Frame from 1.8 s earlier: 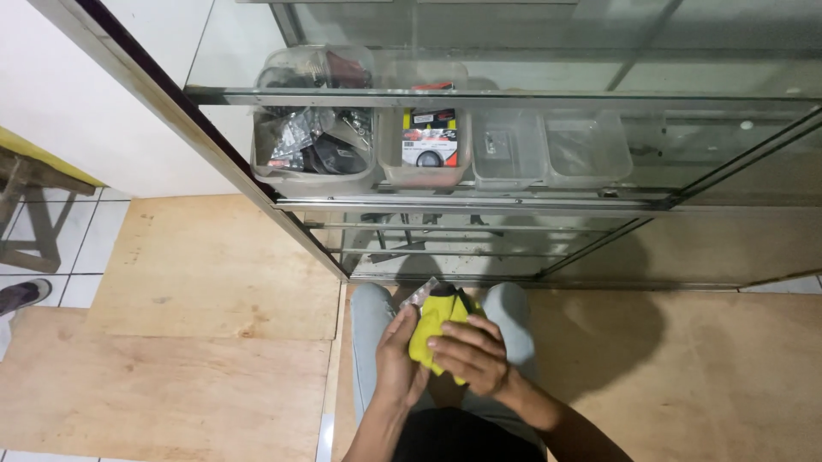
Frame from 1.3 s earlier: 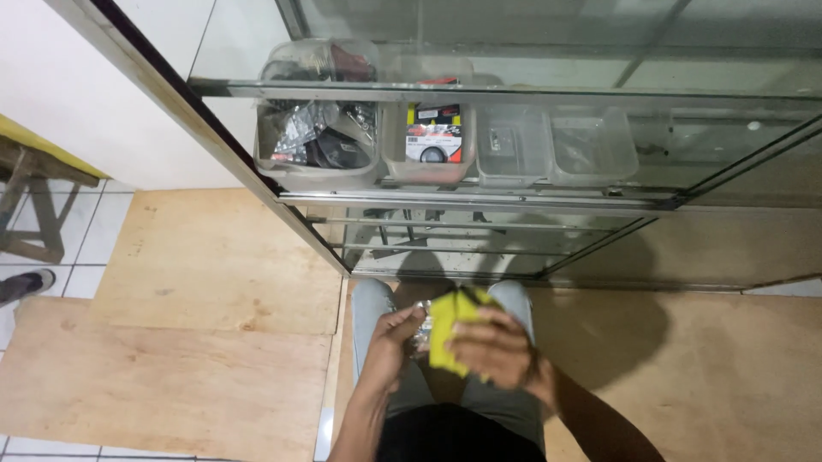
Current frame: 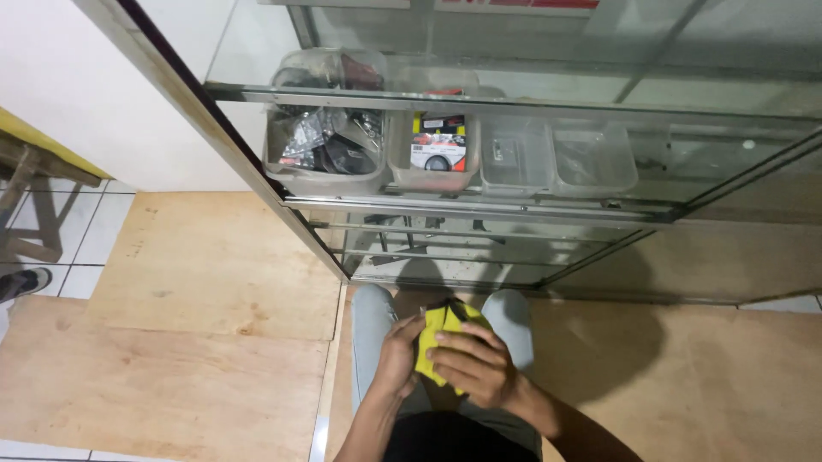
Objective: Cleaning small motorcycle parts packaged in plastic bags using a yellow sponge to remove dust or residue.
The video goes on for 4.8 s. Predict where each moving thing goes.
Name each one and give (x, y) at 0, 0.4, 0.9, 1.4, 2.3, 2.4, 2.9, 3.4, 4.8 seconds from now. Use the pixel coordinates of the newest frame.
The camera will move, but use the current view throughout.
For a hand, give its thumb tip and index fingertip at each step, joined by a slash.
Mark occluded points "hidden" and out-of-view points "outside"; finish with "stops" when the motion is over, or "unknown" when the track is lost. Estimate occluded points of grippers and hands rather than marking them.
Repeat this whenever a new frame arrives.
yellow sponge cloth: (444, 339) (446, 329) (452, 372) (517, 350) (542, 337) (542, 337) (539, 335) (533, 343) (467, 322)
small clear parts packet: (418, 327) (419, 326) (431, 312) (506, 142) hidden hidden hidden (534, 151) (534, 151)
clear packet with yellow part: hidden hidden hidden hidden hidden hidden hidden (359, 111) (446, 286)
left hand: (422, 321)/(437, 325) (415, 317)/(430, 314) (407, 310)/(427, 304) (497, 152)/(499, 135) (496, 150)/(490, 150) (497, 149)/(490, 152) (512, 152)/(504, 156) (379, 139)/(382, 112) (443, 303)/(463, 289)
right hand: (436, 370)/(433, 370) (434, 353)/(436, 352) (453, 407)/(450, 407) (525, 370)/(525, 370) (547, 352)/(544, 355) (546, 356)/(542, 356) (548, 356)/(542, 350) (542, 365)/(542, 356) (461, 346)/(461, 347)

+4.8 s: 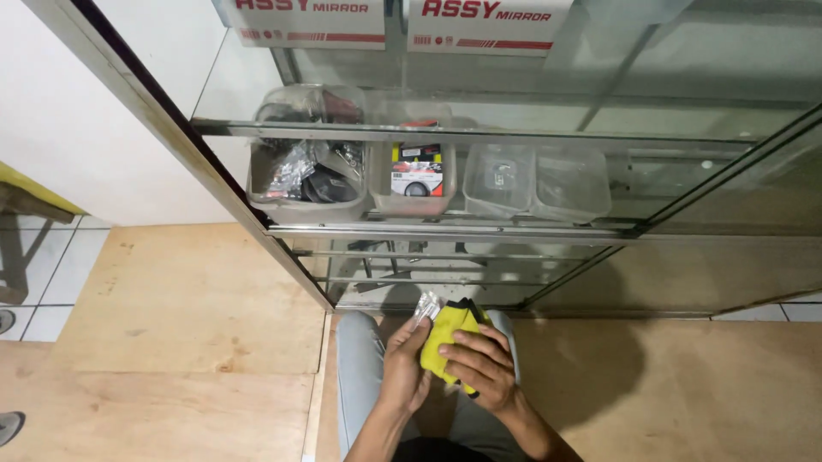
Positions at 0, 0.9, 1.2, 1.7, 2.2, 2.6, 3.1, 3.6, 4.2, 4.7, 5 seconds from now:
yellow sponge cloth: (450, 341) (439, 328) (478, 274) (481, 275) (471, 269) (451, 292) (453, 292) (455, 293) (471, 297) (483, 287) (444, 325)
left hand: (425, 323)/(444, 309) (413, 316)/(431, 300) (410, 312)/(423, 294) (419, 322)/(432, 306) (412, 316)/(429, 300) (413, 316)/(426, 305) (407, 316)/(424, 307) (409, 317)/(425, 308) (412, 320)/(425, 309) (414, 317)/(429, 305) (417, 327)/(429, 319)
right hand: (444, 365)/(444, 366) (432, 359)/(431, 358) (490, 285)/(474, 282) (491, 283)/(478, 277) (473, 275)/(467, 267) (449, 306)/(441, 295) (448, 304)/(446, 295) (451, 311)/(447, 298) (469, 310)/(462, 304) (478, 299)/(471, 296) (444, 347)/(437, 344)

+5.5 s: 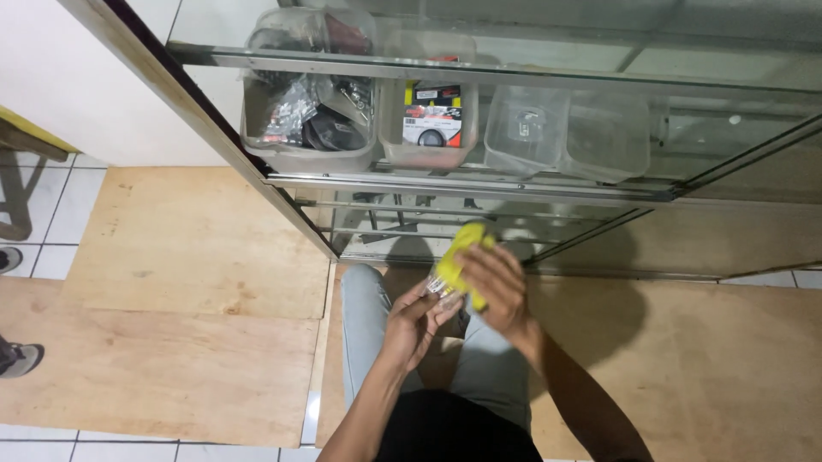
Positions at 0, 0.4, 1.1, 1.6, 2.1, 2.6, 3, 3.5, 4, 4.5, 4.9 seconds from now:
yellow sponge cloth: (464, 259) (449, 281) (490, 241) (491, 249) (479, 257) (459, 274) (464, 262) (456, 273) (440, 288) (442, 292) (461, 289)
clear packet with yellow part: (441, 286) (435, 281) (425, 270) stops
left hand: (434, 296)/(442, 272) (429, 295)/(438, 272) (416, 282)/(422, 255) (420, 284)/(424, 260) (424, 286)/(427, 257) (436, 303)/(433, 271) (440, 289)/(434, 254) (436, 307)/(431, 272) (439, 305)/(440, 273) (434, 301)/(441, 269) (429, 304)/(435, 271)
right hand: (461, 277)/(457, 270) (447, 302)/(442, 300) (495, 250)/(484, 245) (494, 267)/(484, 260) (482, 274)/(473, 268) (467, 302)/(450, 292) (456, 282)/(451, 276) (458, 301)/(447, 294) (441, 318)/(432, 313) (439, 321)/(434, 314) (442, 314)/(453, 310)

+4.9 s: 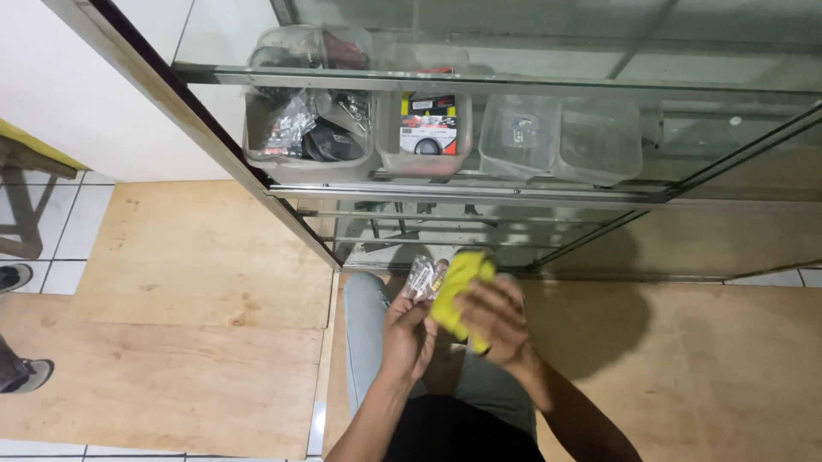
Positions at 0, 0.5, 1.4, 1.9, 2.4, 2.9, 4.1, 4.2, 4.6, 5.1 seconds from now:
yellow sponge cloth: (461, 294) (454, 298) (480, 257) (471, 271) (446, 281) (448, 286) (461, 246) (474, 237) (445, 282) (443, 289)
left hand: (429, 309)/(434, 276) (429, 307)/(436, 282) (438, 310)/(439, 270) (439, 311)/(441, 270) (429, 297)/(421, 265) (431, 303)/(432, 264) (437, 311)/(441, 276) (439, 313)/(441, 273) (440, 320)/(441, 279) (434, 309)/(435, 271)
right hand: (443, 319)/(453, 314) (439, 324)/(446, 319) (475, 268)/(473, 264) (454, 291)/(461, 283) (453, 301)/(438, 296) (443, 310)/(440, 308) (444, 265)/(454, 252) (477, 247)/(471, 237) (442, 305)/(438, 300) (435, 309)/(437, 309)

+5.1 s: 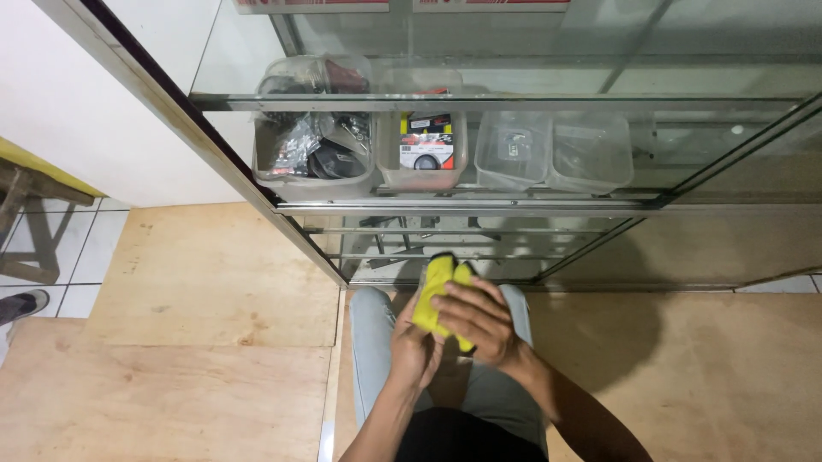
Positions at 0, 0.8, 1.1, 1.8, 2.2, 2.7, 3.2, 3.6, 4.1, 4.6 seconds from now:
yellow sponge cloth: (443, 296) (489, 248) (453, 292) (475, 285) (476, 285) (522, 292) (560, 305) (549, 305) (553, 315) (554, 319)
clear packet with yellow part: hidden (431, 294) (422, 296) (427, 300) (427, 300) (450, 245) (498, 146) (488, 166) stops
narrow clear plastic tub: (514, 150) (514, 150) (514, 150) (514, 150) (514, 150) (514, 150) (514, 150) (503, 152) (495, 154) (495, 154)
left hand: (434, 316)/(435, 280) (433, 318)/(434, 277) (431, 319)/(434, 282) (422, 307)/(432, 288) (427, 307)/(441, 289) (447, 250)/(451, 239) (515, 160)/(509, 134) (486, 190)/(486, 194) (561, 182)/(565, 156) (558, 195)/(562, 179)
right hand: (435, 317)/(437, 317) (494, 259)/(488, 249) (443, 314)/(446, 309) (463, 301)/(469, 299) (466, 301)/(472, 300) (525, 306)/(527, 290) (563, 325)/(567, 305) (550, 325)/(557, 304) (557, 335)/(562, 314) (559, 336)/(561, 317)

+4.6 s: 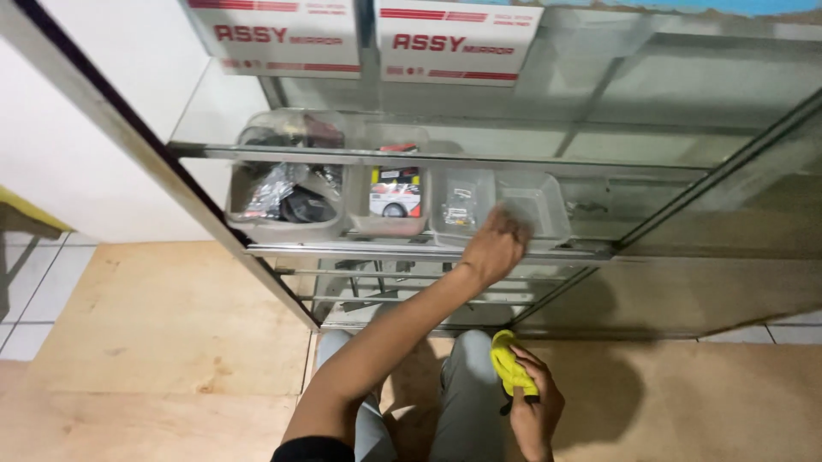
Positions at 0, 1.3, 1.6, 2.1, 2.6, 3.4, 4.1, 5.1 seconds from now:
yellow sponge cloth: (511, 366) (484, 367) (485, 366) (478, 364) (457, 348) (402, 346) (433, 303) (405, 351)
crinkled clear parts packet: hidden hidden (245, 177) (240, 182) (359, 309) (371, 323) (378, 330) (375, 346)
empty clear plastic tub: (532, 209) (510, 207) stops
left hand: (513, 244)/(517, 229) (284, 204)/(273, 200) (257, 197)/(260, 198) (243, 191)/(249, 194) (355, 308)/(356, 304) (359, 334)/(366, 300) (362, 337)/(382, 313) (387, 375)/(396, 336)
right hand: (517, 383)/(517, 363) (491, 385)/(491, 361) (493, 385)/(496, 361) (486, 379)/(487, 358) (464, 362)/(469, 341) (394, 375)/(394, 370) (434, 315)/(430, 313) (399, 380)/(400, 379)

